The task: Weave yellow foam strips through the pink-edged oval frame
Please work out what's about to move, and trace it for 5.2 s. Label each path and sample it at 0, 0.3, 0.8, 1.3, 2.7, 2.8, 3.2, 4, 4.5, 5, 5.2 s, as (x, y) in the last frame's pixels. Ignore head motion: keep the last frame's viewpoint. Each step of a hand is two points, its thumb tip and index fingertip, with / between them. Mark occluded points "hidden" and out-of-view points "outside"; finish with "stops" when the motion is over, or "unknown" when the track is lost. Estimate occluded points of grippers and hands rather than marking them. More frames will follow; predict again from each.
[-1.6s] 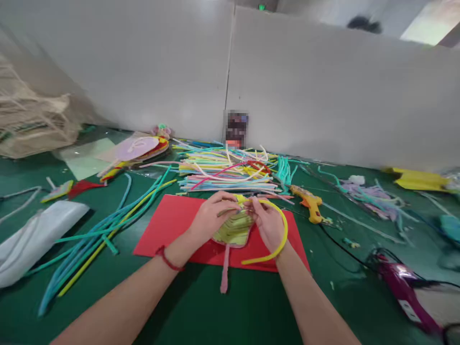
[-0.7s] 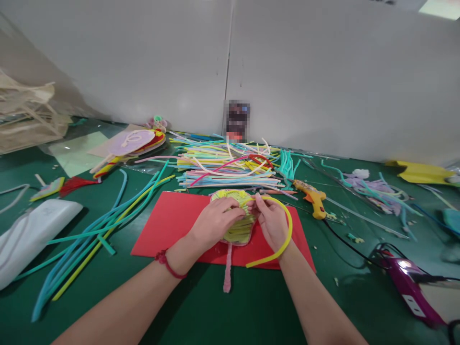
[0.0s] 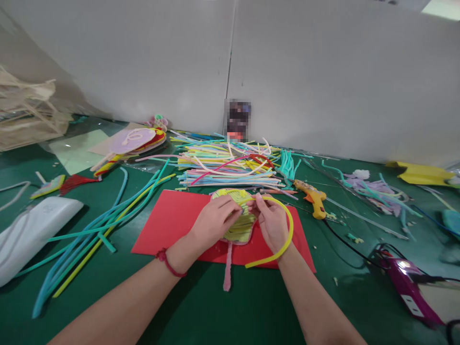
long yellow foam strip: (291, 228) (293, 229) (296, 231) (293, 245) (195, 250) (196, 248) (198, 254) (198, 253) (199, 253) (200, 254) (201, 257)
right hand: (257, 195)/(252, 200) (257, 195)/(252, 199) (258, 196)/(252, 199) (246, 204)/(247, 206) (244, 206)/(246, 223) (246, 205)/(246, 224) (242, 210)/(244, 219) stops

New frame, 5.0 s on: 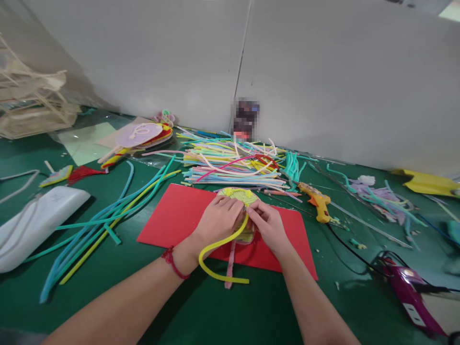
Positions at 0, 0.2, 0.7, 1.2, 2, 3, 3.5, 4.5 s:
long yellow foam strip: (203, 250) (204, 253) (238, 263) (259, 278) (249, 272) (235, 270) (250, 269) (226, 256)
left hand: (245, 212)/(239, 215) (246, 212)/(240, 216) (243, 202)/(247, 211) (247, 214)/(249, 221) (246, 215)/(246, 221) (245, 211)/(241, 219) (246, 212)/(244, 221) (239, 203)/(246, 201)
right hand: (246, 208)/(248, 219) (245, 208)/(248, 217) (253, 209)/(256, 220) (251, 216)/(255, 227) (248, 216)/(252, 227) (246, 219)/(250, 229) (249, 218)/(255, 231) (258, 209)/(258, 217)

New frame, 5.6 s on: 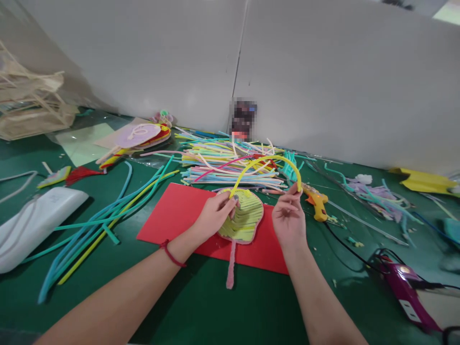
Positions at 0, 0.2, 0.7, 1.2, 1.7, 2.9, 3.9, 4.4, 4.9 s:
long yellow foam strip: (270, 157) (267, 158) (261, 167) (211, 173) (220, 170) (272, 250) (206, 243) (193, 233) (198, 237)
left hand: (235, 198)/(234, 212) (226, 189)/(228, 205) (235, 198)/(232, 208) (235, 200)/(232, 214) (229, 194)/(228, 194) (258, 192)/(256, 200) (239, 202)/(238, 206) (237, 212)/(229, 216) (242, 205)/(235, 212)
right hand: (294, 192)/(301, 189) (293, 193)/(300, 190) (285, 190)/(286, 189) (253, 198)/(250, 198) (245, 204)/(245, 208) (262, 197)/(258, 197) (248, 200)/(245, 207) stops

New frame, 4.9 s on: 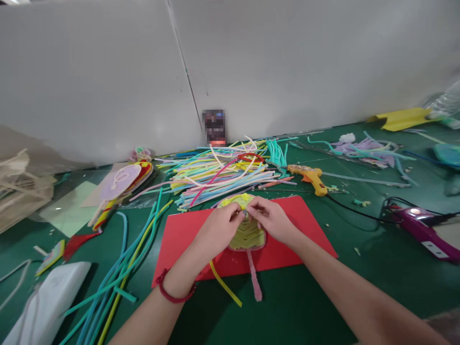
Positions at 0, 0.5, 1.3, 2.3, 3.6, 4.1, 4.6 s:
long yellow foam strip: (211, 265) (212, 263) (207, 260) (209, 262) (206, 261) (230, 205) (192, 209)
left hand: (242, 213)/(238, 223) (240, 218)/(241, 228) (242, 218)/(239, 226) (243, 217)/(236, 225) (241, 220)/(240, 229) (240, 202)/(244, 198) (242, 205)/(243, 199)
right hand: (246, 209)/(249, 215) (246, 210)/(249, 217) (246, 210)/(248, 218) (248, 209)/(249, 218) (245, 214)/(247, 222) (255, 198)/(257, 205) (251, 205)/(251, 210)

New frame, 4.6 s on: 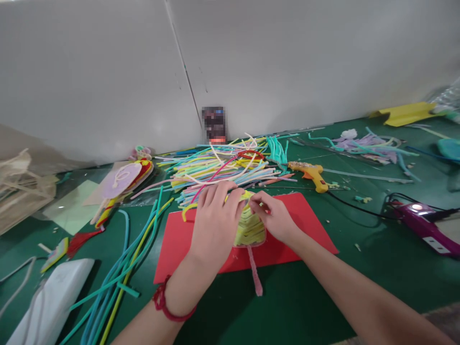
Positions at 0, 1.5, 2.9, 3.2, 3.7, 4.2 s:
long yellow foam strip: (193, 206) (276, 176) (227, 265) (236, 269) (222, 265) (204, 267)
left hand: (242, 202)/(243, 196) (244, 195)/(262, 199) (249, 216)/(249, 227) (252, 208)/(249, 220) (254, 212)/(248, 223) (250, 221)/(240, 232)
right hand: (251, 202)/(251, 207) (256, 204)/(251, 208) (253, 203)/(252, 210) (254, 202)/(253, 210) (253, 204)/(255, 214) (247, 212)/(252, 223)

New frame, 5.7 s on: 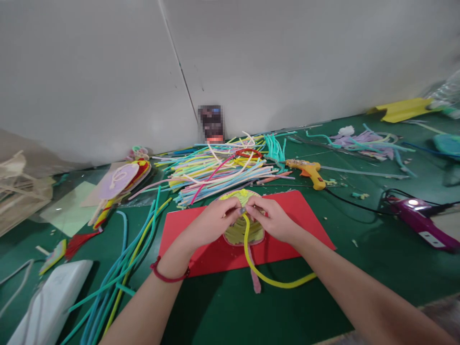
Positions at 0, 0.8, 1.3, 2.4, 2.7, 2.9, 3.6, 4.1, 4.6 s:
long yellow foam strip: (257, 272) (249, 259) (222, 251) (210, 216) (223, 234) (220, 241) (224, 187) (199, 247) (211, 283)
left hand: (242, 210)/(239, 220) (244, 212)/(245, 218) (238, 210)/(240, 214) (233, 200)/(243, 203) (242, 212)/(244, 221) (244, 210)/(251, 214) (230, 189)/(239, 189) (244, 204)/(242, 210) (258, 209)/(252, 216)
right hand: (245, 208)/(250, 219) (250, 199)/(251, 209) (248, 202)/(249, 209) (262, 202)/(254, 199) (263, 209)/(256, 203) (262, 209)/(254, 205) (265, 202)/(256, 196) (263, 202)/(254, 196) (257, 203)/(250, 203)

